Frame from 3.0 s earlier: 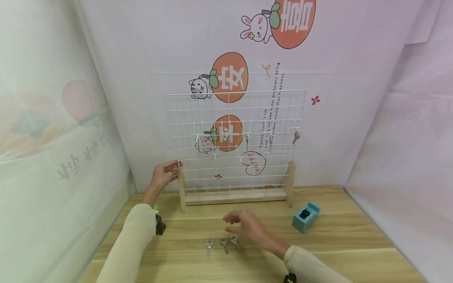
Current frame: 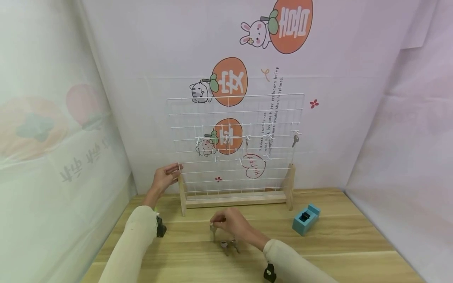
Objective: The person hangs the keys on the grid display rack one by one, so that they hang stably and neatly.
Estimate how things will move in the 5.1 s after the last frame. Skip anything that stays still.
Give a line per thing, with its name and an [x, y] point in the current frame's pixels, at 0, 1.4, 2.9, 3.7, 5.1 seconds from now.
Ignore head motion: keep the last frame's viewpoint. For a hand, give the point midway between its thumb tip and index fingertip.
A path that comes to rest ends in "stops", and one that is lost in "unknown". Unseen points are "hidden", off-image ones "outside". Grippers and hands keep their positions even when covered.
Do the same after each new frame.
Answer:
silver key with ring: [213, 232] [214, 181] [215, 167] stops
right hand: [216, 225] [219, 175] [224, 173] [230, 206] [228, 245]

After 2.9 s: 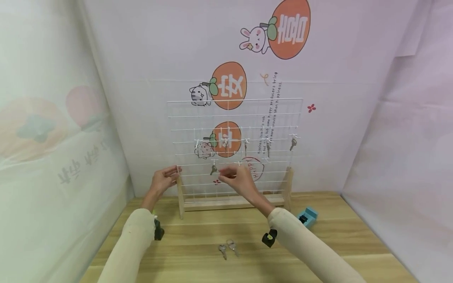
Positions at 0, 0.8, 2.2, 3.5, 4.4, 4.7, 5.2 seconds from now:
silver key with ring: [223, 251] [223, 251] [222, 250] [220, 250] [222, 252] [225, 245] [230, 230]
right hand: [223, 176] [229, 209] [227, 247] [224, 247] [226, 243] [228, 236] [233, 223]

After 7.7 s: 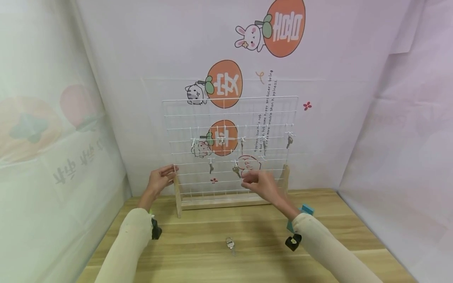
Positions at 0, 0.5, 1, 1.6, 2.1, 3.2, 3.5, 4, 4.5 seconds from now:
silver key with ring: [231, 245] [231, 245] [231, 245] [230, 245] [231, 245] [232, 245] [235, 242] [244, 232] [254, 224]
right hand: [245, 182] [243, 205] [237, 227] [233, 241] [235, 242] [239, 240] [242, 234] [251, 225] [260, 216]

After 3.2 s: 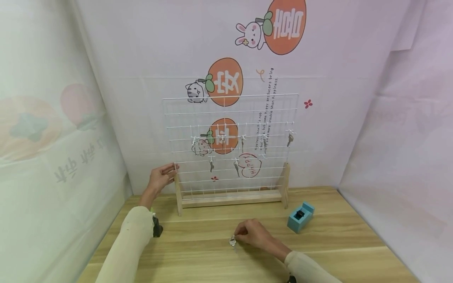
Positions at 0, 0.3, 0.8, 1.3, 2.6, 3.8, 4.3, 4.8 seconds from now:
silver key with ring: [233, 243] [235, 240] [245, 230] [254, 222] [267, 169] [267, 167] [262, 167] [264, 167]
right hand: [240, 237] [242, 232] [251, 223] [260, 214] [273, 161] [272, 158] stops

